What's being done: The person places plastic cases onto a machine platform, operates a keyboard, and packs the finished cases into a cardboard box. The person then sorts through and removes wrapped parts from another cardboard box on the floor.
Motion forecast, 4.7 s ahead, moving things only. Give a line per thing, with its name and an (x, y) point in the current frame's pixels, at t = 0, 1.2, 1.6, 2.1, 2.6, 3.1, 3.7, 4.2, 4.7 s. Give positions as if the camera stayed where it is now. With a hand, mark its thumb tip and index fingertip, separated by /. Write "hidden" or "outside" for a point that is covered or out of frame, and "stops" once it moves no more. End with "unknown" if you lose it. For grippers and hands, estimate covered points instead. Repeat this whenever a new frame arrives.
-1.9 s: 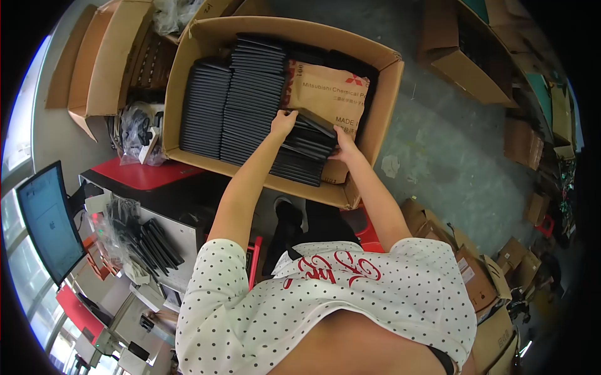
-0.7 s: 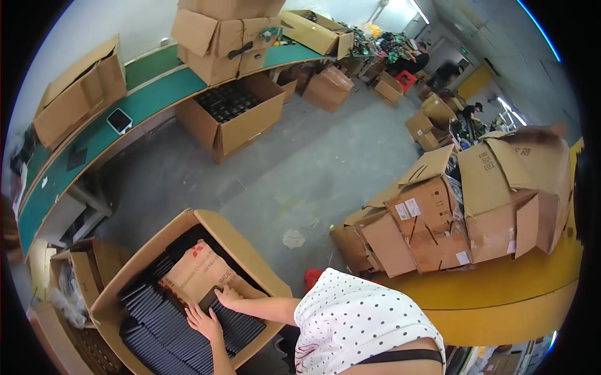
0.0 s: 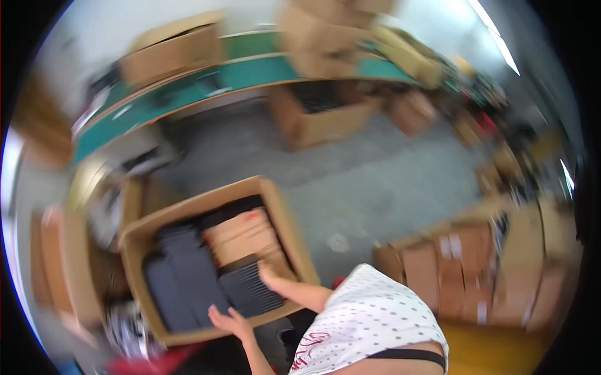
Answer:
left hand: (230, 308)/(213, 307) outside outside outside outside outside outside outside outside
right hand: (258, 260)/(261, 266) outside outside outside outside outside outside outside outside

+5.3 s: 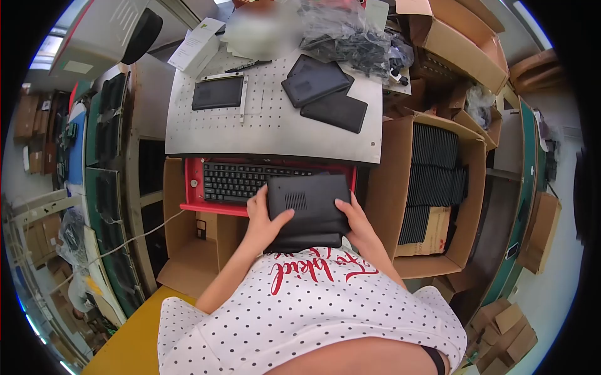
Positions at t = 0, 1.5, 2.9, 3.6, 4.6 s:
stack of black plastic cases: (307, 209) (439, 239) (442, 243) (442, 248) (451, 238)
left hand: (291, 213)/(265, 185) (443, 218)/(441, 214) (444, 239)/(442, 230) (443, 227)/(447, 227) (453, 227)/(457, 228)
right hand: (337, 201)/(339, 186) (440, 243)/(438, 238) (437, 239)/(427, 241) (432, 247)/(429, 256) (421, 238)/(427, 249)

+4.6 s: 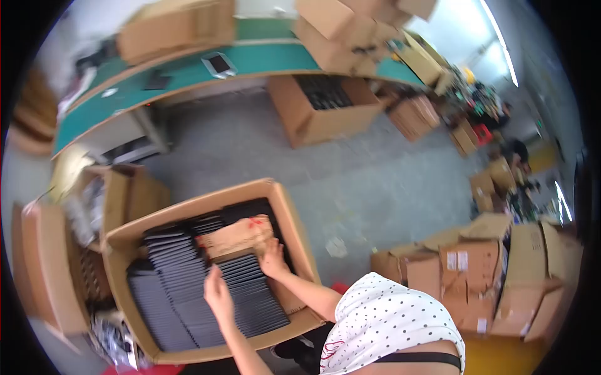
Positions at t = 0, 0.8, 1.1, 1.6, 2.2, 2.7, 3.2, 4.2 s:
left hand: (219, 280)/(216, 268) outside outside outside outside outside outside outside

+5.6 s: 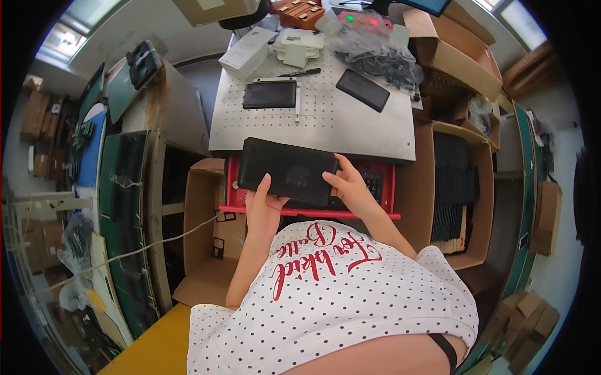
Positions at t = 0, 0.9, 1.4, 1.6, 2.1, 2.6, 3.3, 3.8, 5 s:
small stack of black plastic cases: (287, 172) (356, 213) (438, 234) (464, 242) (460, 216) (459, 222) hidden hidden hidden
black plastic case: (269, 95) (269, 95) (269, 95) (269, 95) (269, 95) (269, 95) (269, 95) (269, 95) (307, 164)
left hand: (267, 176)/(268, 164) (337, 204)/(341, 191) (440, 226)/(433, 224) (464, 231)/(461, 228) (410, 218)/(408, 217) (410, 217)/(409, 217) (401, 210)/(401, 208) (329, 217)/(335, 211) (251, 211)/(258, 209)
right hand: (325, 174)/(324, 155) (382, 233)/(378, 224) (426, 243)/(442, 231) (469, 250)/(473, 240) (461, 220)/(466, 217) (458, 233)/(449, 233) (467, 229)/(465, 230) (392, 173)/(388, 171) (332, 173)/(343, 180)

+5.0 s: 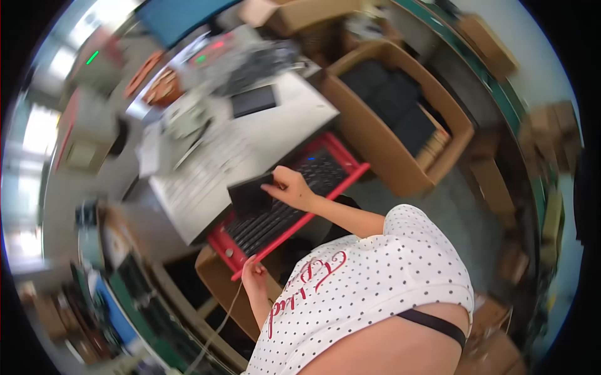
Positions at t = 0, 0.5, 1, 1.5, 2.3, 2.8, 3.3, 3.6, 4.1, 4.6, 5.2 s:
black plastic case: (253, 196) (436, 105) hidden hidden hidden hidden hidden hidden hidden hidden hidden
white plastic bag of parts: hidden hidden hidden hidden (247, 259) (247, 259) (247, 259) (247, 259) (246, 259) (255, 272) (254, 332)
left hand: (249, 262)/(253, 256) (339, 179)/(342, 176) (336, 194)/(339, 194) (318, 241)/(317, 235) (290, 334)/(287, 331) outside outside outside outside outside (258, 342)/(246, 350)
right hand: (267, 188)/(279, 186) (446, 109)/(448, 107) (428, 110)/(431, 110) (390, 106)/(384, 105) (281, 268)/(280, 269) (266, 287)/(270, 287) (265, 279)/(265, 275) (264, 261)/(263, 256) (261, 254)/(260, 251) (253, 276)/(253, 275) (245, 325)/(248, 323)

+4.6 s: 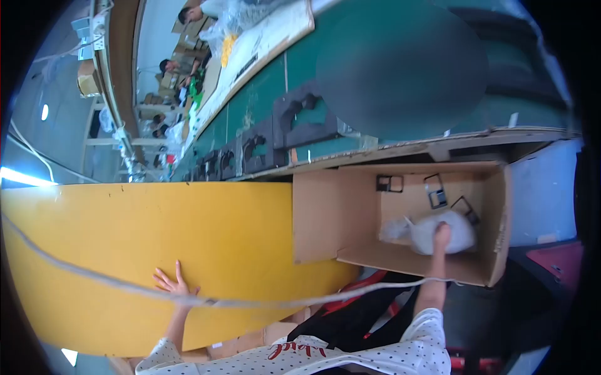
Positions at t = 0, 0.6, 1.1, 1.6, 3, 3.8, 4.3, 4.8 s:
white plastic bag of parts: (441, 232) (348, 296) (365, 309) (369, 246) (384, 207) stops
black plastic frame: hidden hidden (449, 252) (449, 252) (455, 226) (406, 224) (425, 228) (413, 302)
left hand: (195, 289)/(173, 265) (329, 288)/(323, 252) (353, 342)/(357, 308) (376, 245)/(385, 237) (440, 233)/(444, 229) (402, 239)/(402, 235) (434, 232)/(437, 227) (401, 272)/(409, 271)
right hand: (440, 225)/(440, 224) (365, 310)/(368, 306) (385, 327)/(394, 326) (389, 336)/(398, 327) (381, 367)/(379, 364) (393, 358)/(392, 354) (394, 359)/(391, 356) (410, 323)/(414, 317)

